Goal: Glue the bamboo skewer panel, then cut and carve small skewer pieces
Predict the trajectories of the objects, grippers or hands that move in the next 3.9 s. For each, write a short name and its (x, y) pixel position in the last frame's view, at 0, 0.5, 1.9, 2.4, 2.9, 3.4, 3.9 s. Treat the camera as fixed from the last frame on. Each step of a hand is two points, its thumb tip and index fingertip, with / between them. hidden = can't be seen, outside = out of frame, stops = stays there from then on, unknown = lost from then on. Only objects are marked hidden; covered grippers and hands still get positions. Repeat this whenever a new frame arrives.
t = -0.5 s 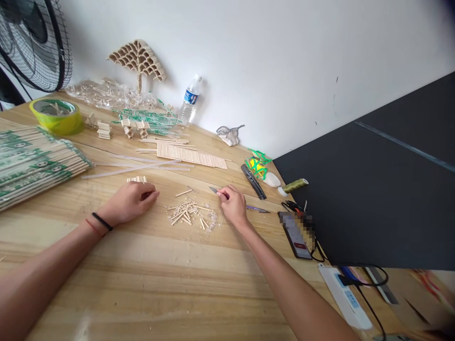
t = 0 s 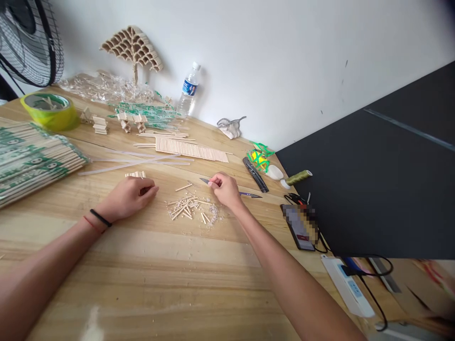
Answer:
slim metal craft knife: (228, 189) (228, 194) (217, 199) (221, 191) (221, 192) (230, 167) (221, 176)
right hand: (212, 183)/(211, 185) (214, 186)/(215, 188) (209, 196)/(211, 199) (215, 190)/(215, 193) (220, 189)/(219, 192) (227, 166)/(226, 168) (219, 176)/(219, 179)

